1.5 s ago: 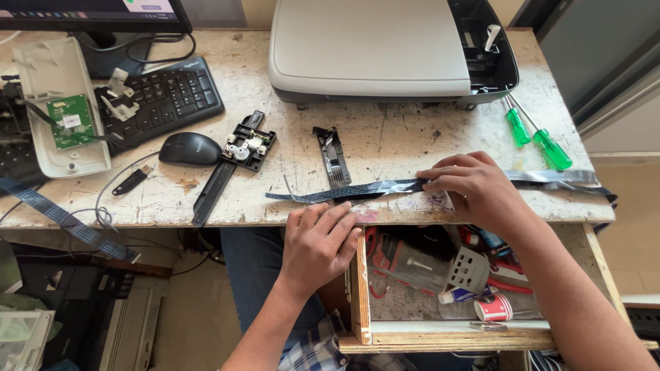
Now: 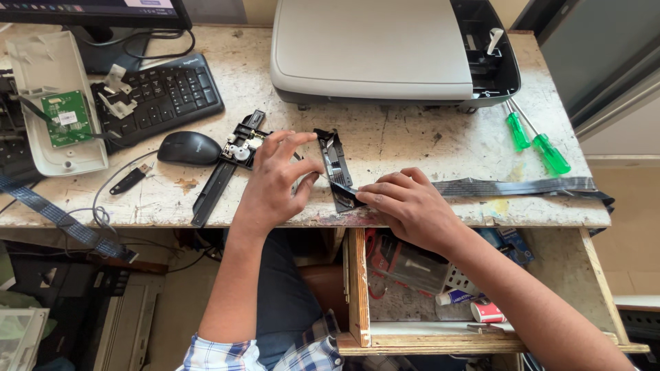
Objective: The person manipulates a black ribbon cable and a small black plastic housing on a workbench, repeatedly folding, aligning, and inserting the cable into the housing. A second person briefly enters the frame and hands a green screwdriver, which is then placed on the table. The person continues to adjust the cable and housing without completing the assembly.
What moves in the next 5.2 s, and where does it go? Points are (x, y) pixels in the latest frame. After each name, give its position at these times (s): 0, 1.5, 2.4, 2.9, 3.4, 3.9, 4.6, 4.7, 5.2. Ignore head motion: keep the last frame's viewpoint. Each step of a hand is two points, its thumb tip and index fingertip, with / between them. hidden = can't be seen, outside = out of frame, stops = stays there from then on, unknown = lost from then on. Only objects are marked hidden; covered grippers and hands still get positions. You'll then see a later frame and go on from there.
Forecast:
left hand: (311, 181)/(315, 176) (279, 171)/(308, 133) (329, 210)/(331, 180) (329, 207)/(331, 185) (324, 205)/(334, 178) (325, 200)/(330, 164) (325, 199)/(328, 175) (324, 193)/(327, 172) (358, 188)/(359, 183)
right hand: (377, 212)/(359, 195) (374, 215)/(367, 212) (377, 220)/(368, 215) (375, 210)/(363, 201) (375, 207)/(364, 188) (387, 191)/(377, 174) (383, 192)/(377, 181) (382, 192)/(376, 181) (385, 193)/(381, 184)

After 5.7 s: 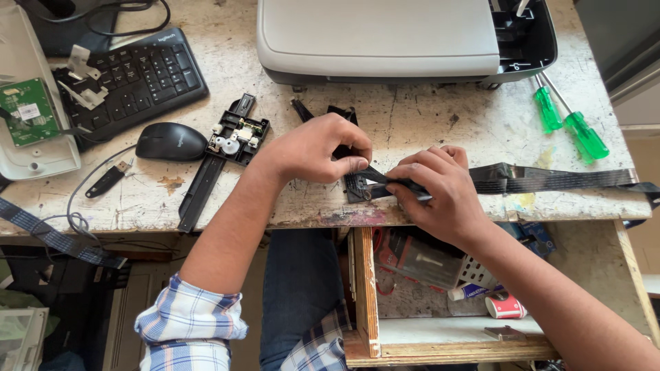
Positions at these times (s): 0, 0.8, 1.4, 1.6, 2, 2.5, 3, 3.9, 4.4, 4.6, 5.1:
black ribbon cable with split end: (474, 177) (478, 170) (481, 167) (483, 167) (483, 165) (482, 166) (480, 159) (477, 163) (473, 160) stops
glossy creased black ribbon cable: (495, 187) (495, 187) (495, 187) (495, 187) (495, 187) (488, 167) (488, 167) (489, 178) stops
left hand: (361, 169)/(358, 167) (352, 158)/(355, 157) (354, 167)/(354, 164) (356, 174)/(354, 173) (355, 175)/(357, 173) (357, 176)/(360, 171) (364, 192)/(361, 183) (360, 188)/(365, 181) (355, 188)/(360, 181) (357, 188)/(360, 180) (336, 149)/(339, 133)
right hand: (393, 190)/(392, 178) (394, 186)/(391, 168) (396, 181)/(394, 173) (397, 178)/(394, 178) (392, 186)/(394, 187) (394, 185)/(397, 189) (393, 180)/(396, 180) (400, 185)/(402, 187) (373, 204)/(380, 191) (373, 206)/(374, 194) (374, 209)/(367, 194)

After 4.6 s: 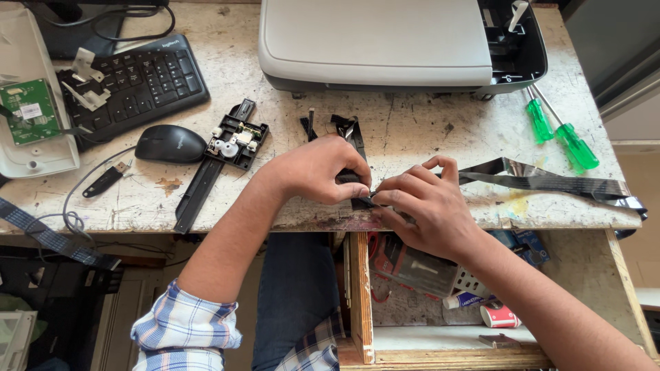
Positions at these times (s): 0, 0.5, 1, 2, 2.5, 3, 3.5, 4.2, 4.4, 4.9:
black ribbon cable with split end: (474, 171) (474, 170) (474, 171) (474, 172) (474, 173) (476, 173) (475, 175) (453, 172) (482, 187) (504, 175)
flat black plastic housing: (354, 163) (354, 163) (354, 163) (354, 163) (354, 163) (354, 163) (354, 163) (354, 163) (362, 163) (376, 209)
glossy creased black ribbon cable: (497, 180) (497, 180) (497, 180) (497, 180) (497, 180) (497, 180) (497, 180) (497, 180) (497, 180) (516, 205)
left hand: (360, 195)/(363, 187) (340, 156)/(344, 140) (282, 94)/(301, 95) (292, 103)/(304, 107) (333, 117)/(341, 129) (376, 175)/(355, 161) (316, 92)/(305, 111) (337, 138)/(343, 100) (361, 156)/(364, 102) (355, 181)/(356, 160)
right hand: (376, 214)/(377, 202) (376, 216)/(370, 202) (376, 214)/(370, 202) (375, 215)/(370, 202) (378, 212)/(375, 195) (385, 202)/(384, 188) (385, 205)/(380, 185) (430, 160)/(436, 151) (407, 178)/(418, 175) (420, 186)/(429, 180)

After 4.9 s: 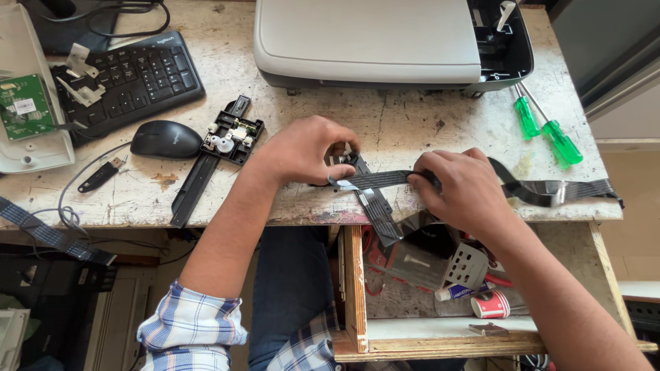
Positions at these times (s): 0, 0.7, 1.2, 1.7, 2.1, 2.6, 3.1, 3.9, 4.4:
black ribbon cable with split end: (495, 168) (491, 185) (489, 229) (497, 226) (501, 225) (498, 227) (505, 227) stops
glossy creased black ribbon cable: (505, 192) (493, 196) (502, 195) (510, 196) (513, 196) (509, 198) (516, 202) (515, 201) (527, 205)
left hand: (350, 175)/(351, 155) (341, 166)/(330, 164) (350, 172)/(341, 160) (357, 159)/(355, 150) (346, 155)/(344, 155) (349, 154)/(346, 156) (360, 174)/(355, 164) (357, 174)/(355, 166) (358, 182)/(364, 147)
right hand: (414, 180)/(423, 174) (422, 176)/(456, 176) (385, 201)/(408, 196) (381, 211)/(375, 176) (378, 208)/(382, 187) (377, 208)/(394, 195) (379, 208)/(392, 193) (379, 208)/(389, 191) (380, 209)/(387, 190)

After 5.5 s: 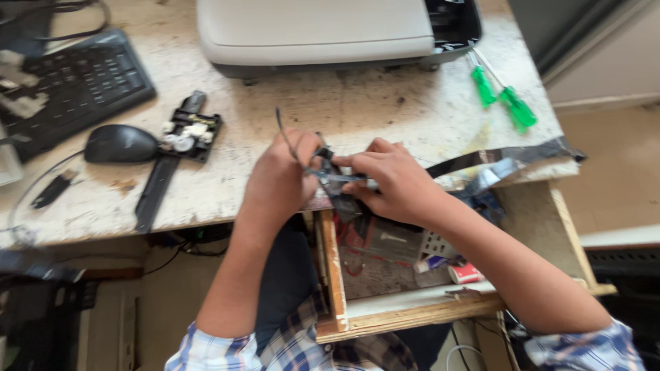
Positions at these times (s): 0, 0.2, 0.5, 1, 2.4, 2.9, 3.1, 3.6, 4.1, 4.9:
left hand: (314, 162)/(315, 150) (314, 156)/(313, 138) (270, 159)/(236, 109) (309, 188)/(310, 181) (304, 163)/(311, 151) (302, 163)/(311, 152) (309, 162)/(315, 153) (314, 162)/(315, 157) (316, 163)/(317, 162) (319, 168)/(317, 162)
right hand: (347, 192)/(336, 164) (343, 194)/(348, 173) (347, 195)/(351, 173) (349, 196)/(351, 175) (345, 194)/(344, 177) (344, 195)/(339, 171) (344, 193)/(351, 177) (344, 194)/(337, 169) (344, 194)/(342, 173) (346, 196)/(341, 176)

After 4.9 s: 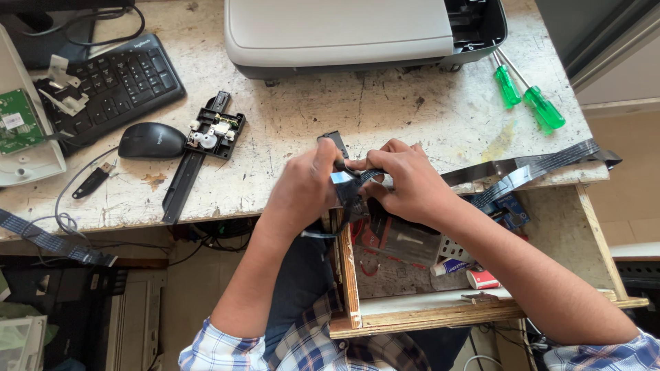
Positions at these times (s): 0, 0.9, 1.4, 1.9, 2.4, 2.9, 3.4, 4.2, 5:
black ribbon cable with split end: (478, 201) (481, 200) (481, 201) (473, 203) (470, 201) (461, 198) (464, 199) stops
flat black plastic housing: (343, 176) (343, 180) (341, 175) (345, 176) (342, 170) (338, 160) (339, 162) stops
glossy creased black ribbon cable: (478, 171) (478, 171) (476, 173) (476, 173) (474, 171) (464, 173) stops
left hand: (337, 164)/(335, 157) (333, 187)/(341, 138) (336, 183)/(332, 129) (338, 183)/(334, 135) (345, 200)/(355, 155) (344, 196)/(352, 170) (344, 195)/(353, 170) (348, 197)/(353, 165) (338, 178)/(340, 145)
right hand: (363, 191)/(358, 172) (361, 203)/(373, 184) (367, 205)/(361, 176) (365, 191)/(363, 176) (367, 193)/(392, 185) (371, 214)/(374, 206) (370, 212)/(366, 206) (368, 210)/(390, 197) (363, 200)/(389, 193)

